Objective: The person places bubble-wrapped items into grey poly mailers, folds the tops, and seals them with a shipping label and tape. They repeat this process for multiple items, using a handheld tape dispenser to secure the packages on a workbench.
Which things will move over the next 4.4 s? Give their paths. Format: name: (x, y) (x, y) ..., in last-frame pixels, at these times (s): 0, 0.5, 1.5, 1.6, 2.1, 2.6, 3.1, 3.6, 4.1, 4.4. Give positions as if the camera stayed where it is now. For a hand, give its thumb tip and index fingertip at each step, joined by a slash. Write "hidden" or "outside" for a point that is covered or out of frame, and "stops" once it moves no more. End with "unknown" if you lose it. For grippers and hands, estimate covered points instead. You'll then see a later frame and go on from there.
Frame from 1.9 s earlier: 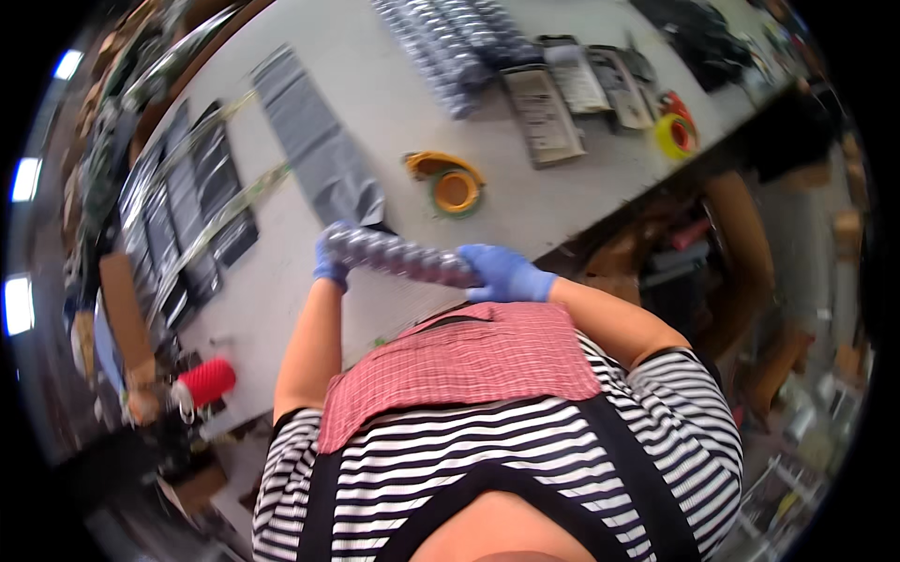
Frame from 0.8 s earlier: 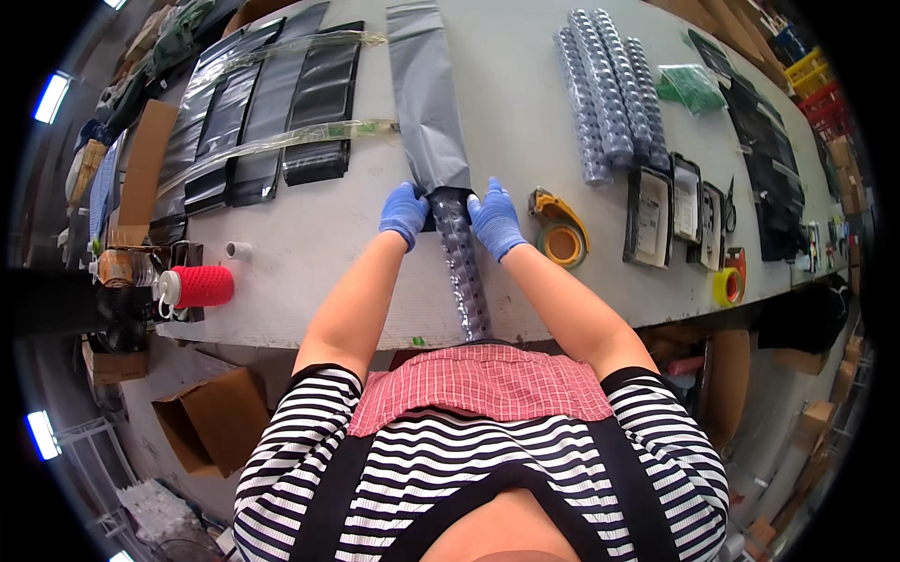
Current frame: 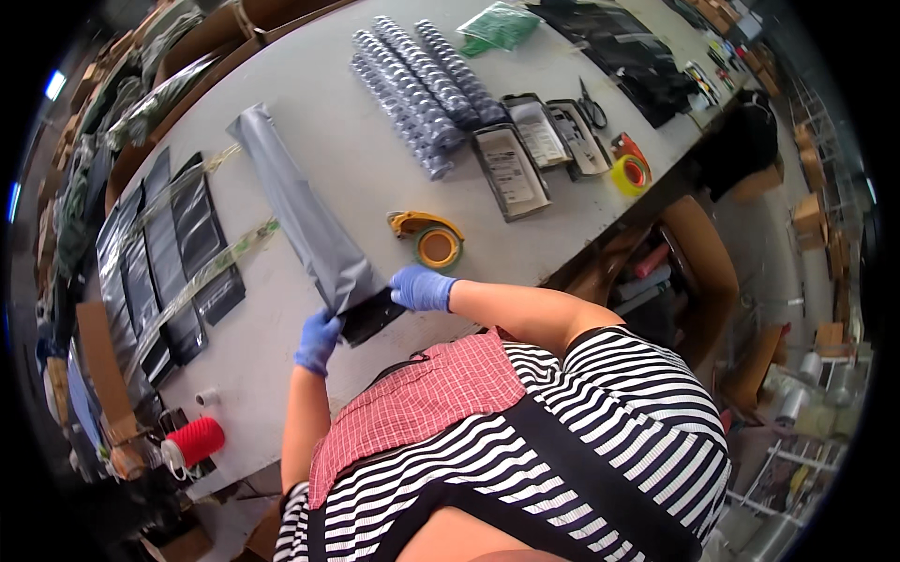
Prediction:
grey poly mailer: (301, 218) (316, 228) (317, 238) (316, 240) (317, 238) (329, 255) (331, 259) (332, 259) stops
small white card: hidden (538, 129) (397, 322) (392, 331) hidden hidden hidden hidden hidden hidden
left hand: (341, 317)/(345, 313) (342, 341)/(345, 336) (358, 324)/(354, 315) (359, 323)/(355, 314) (367, 323)/(360, 313) (361, 321)/(368, 324) (363, 322)/(368, 327) (363, 324)/(368, 329) (359, 327)/(363, 331) (328, 310)/(327, 281)
right hand: (396, 294)/(400, 293) (544, 150)/(540, 140) (422, 296)/(417, 297) (412, 317)/(412, 319) (380, 296)/(375, 293) (380, 345)/(371, 336) (390, 341)/(386, 333) (389, 344)/(387, 338) (433, 347)/(436, 340) (568, 365)/(572, 365)

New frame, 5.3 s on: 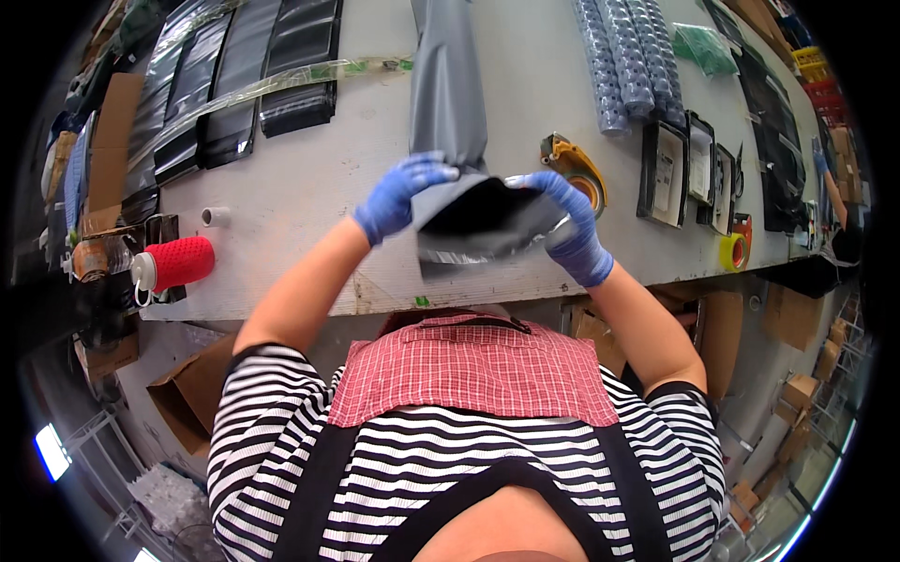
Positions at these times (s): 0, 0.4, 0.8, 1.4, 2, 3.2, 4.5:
grey poly mailer: (453, 133) (443, 130) (448, 111) (433, 150) (449, 142) (454, 153) (454, 153)
white shipping label: (664, 173) (664, 173) (664, 173) (664, 173) (652, 165) (556, 202) (547, 258)
left hand: (426, 189)/(452, 174) (398, 205)/(386, 183) (465, 166)/(447, 121) (424, 212)/(396, 178) (460, 236)/(448, 191) (555, 253)/(555, 216) (547, 261)/(552, 238)
right hand: (521, 195)/(515, 183) (478, 155)/(482, 164) (483, 150)/(483, 122) (539, 221)/(535, 205) (643, 187)/(639, 182) (613, 260)/(595, 258) (570, 248)/(559, 248)

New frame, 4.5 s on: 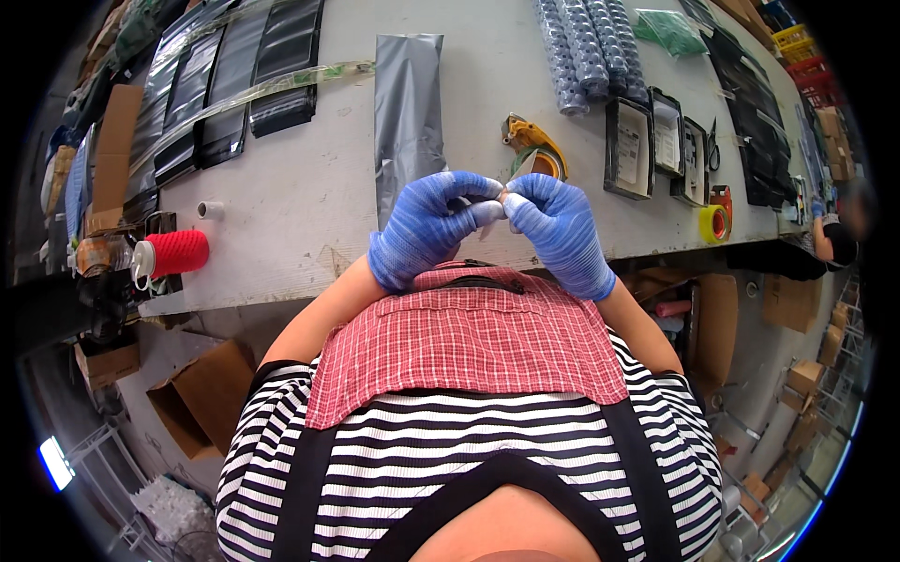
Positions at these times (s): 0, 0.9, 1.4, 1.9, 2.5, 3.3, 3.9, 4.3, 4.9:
grey poly mailer: (409, 129) (409, 129) (409, 129) (410, 139) (386, 156) (386, 156) (366, 133) (369, 139) (368, 132)
white shipping label: (485, 205) (417, 89) (419, 100) (409, 103) (396, 109) (396, 109) hidden hidden hidden
orange handheld tape dispenser: (534, 152) (534, 152) (534, 152) (534, 152) (518, 197) (478, 197) (399, 176) (448, 190) (434, 186)
left hand: (492, 214)/(497, 195) (390, 113)/(391, 106) (404, 133)/(411, 115) (440, 150)/(433, 108) (461, 169)/(474, 190) (353, 189)/(331, 179) (389, 217)/(345, 177) (357, 200)/(347, 180) (364, 198)/(347, 177)
right hand: (510, 198)/(502, 202) (604, 234)/(608, 237) (586, 304)/(590, 307) (573, 187)/(582, 172) (528, 201)/(536, 162) (494, 218)/(497, 176) (420, 203)/(413, 155) (463, 216)/(448, 169) (448, 207)/(428, 167)

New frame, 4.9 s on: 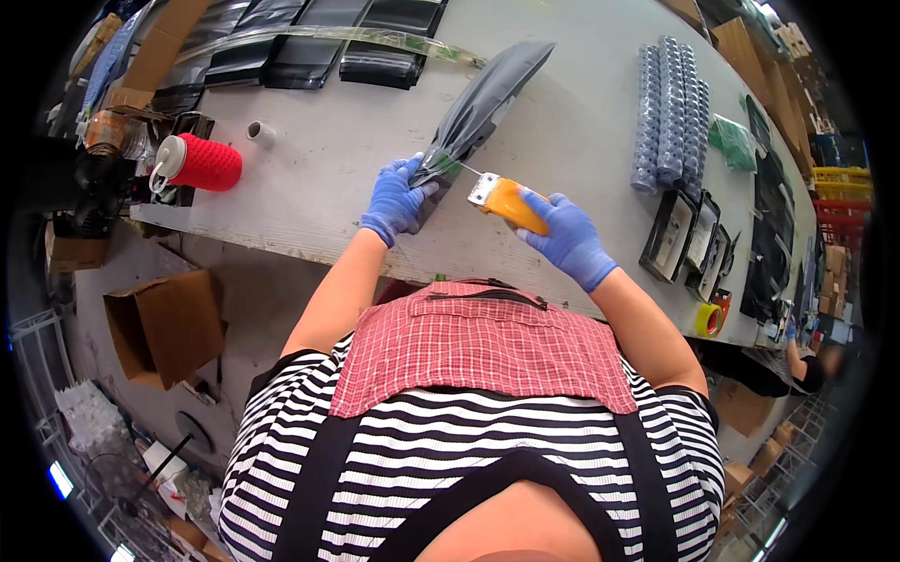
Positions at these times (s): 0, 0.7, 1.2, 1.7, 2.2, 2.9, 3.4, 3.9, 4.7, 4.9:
grey poly mailer: (468, 126) (452, 121) (490, 120) hidden hidden hidden hidden hidden hidden hidden
orange handheld tape dispenser: (512, 205) (563, 184) (593, 209) stops
grey poly mailer: (314, 37) (314, 37) (314, 37) (314, 37) (339, 11) (341, 1) outside (453, 31) (498, 92) (499, 90)
bubble-wrapped roll: (671, 108) (671, 108) (671, 108) (671, 108) (671, 108) (671, 108) (671, 108) (666, 100) (576, 177) (527, 230)
left hand: (433, 187)/(421, 158) (423, 152)/(412, 138) (497, 158)/(488, 158) unknown
right hand: (524, 232)/(520, 188) (571, 174)/(561, 175) (497, 214)/(492, 217) outside (569, 211)/(563, 207) (608, 222)/(620, 210) (630, 189)/(647, 177) (646, 114)/(648, 115) (580, 287)/(594, 245) (556, 316)/(572, 278)

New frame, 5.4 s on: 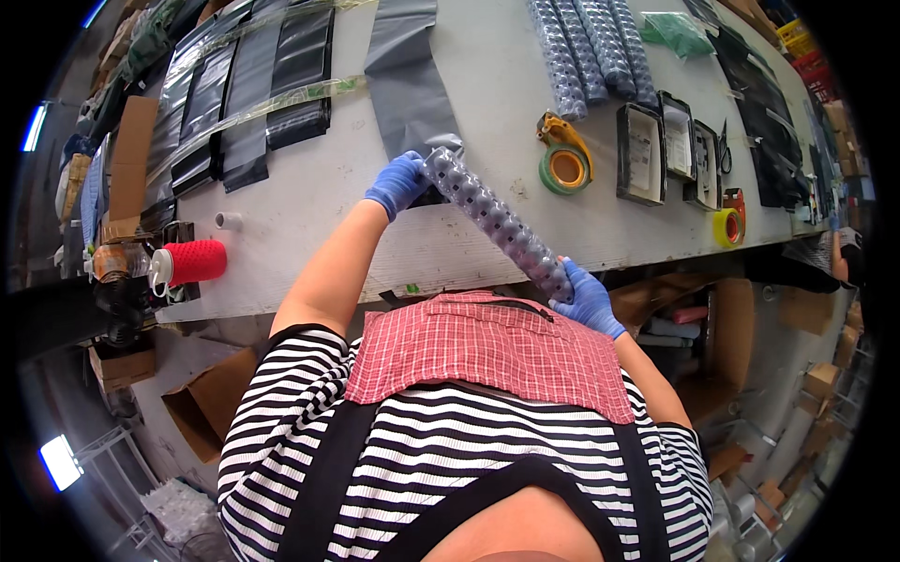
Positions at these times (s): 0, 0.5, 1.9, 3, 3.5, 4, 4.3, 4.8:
grey poly mailer: (411, 96) (400, 97) (442, 115) (435, 108) (438, 114) (440, 116) (439, 120) (445, 132)
small white card: hidden hidden hidden (666, 133) (666, 131) (667, 132) (666, 129) (505, 223)
left hand: (429, 180)/(429, 174) (435, 165)/(433, 158) (446, 246)/(444, 245) (409, 248)/(411, 251) (412, 244)/(413, 249) (413, 245)/(414, 249) (415, 245)/(416, 252) (434, 245)/(421, 234)
right hand: (555, 300)/(561, 257) (554, 307)/(556, 267) (481, 242)/(479, 240) (659, 162)/(659, 151) (662, 157)/(659, 152) (665, 152)/(664, 151) (670, 142)/(671, 142) (541, 219)/(536, 216)

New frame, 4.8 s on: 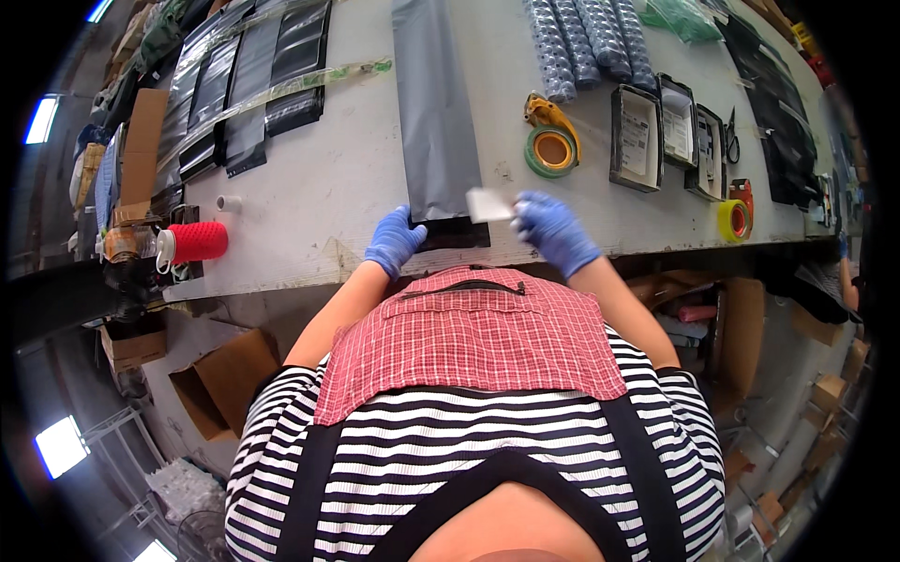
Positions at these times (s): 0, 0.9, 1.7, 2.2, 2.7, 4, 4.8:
grey poly mailer: (436, 115) (446, 130) (450, 139) (445, 139) (446, 139) (426, 114) (426, 117)
left hand: (423, 226)/(412, 215) (430, 225)/(433, 228) (422, 209)/(428, 218) (429, 218)/(431, 226) (397, 181)/(412, 155) (412, 164)/(410, 135) (435, 161)/(409, 129)
right hand: (525, 202)/(521, 199) (470, 215)/(462, 219) (503, 281)/(505, 276) (435, 242)/(433, 231) (576, 358)/(582, 358) (463, 143)/(466, 150) (480, 161)/(485, 143)

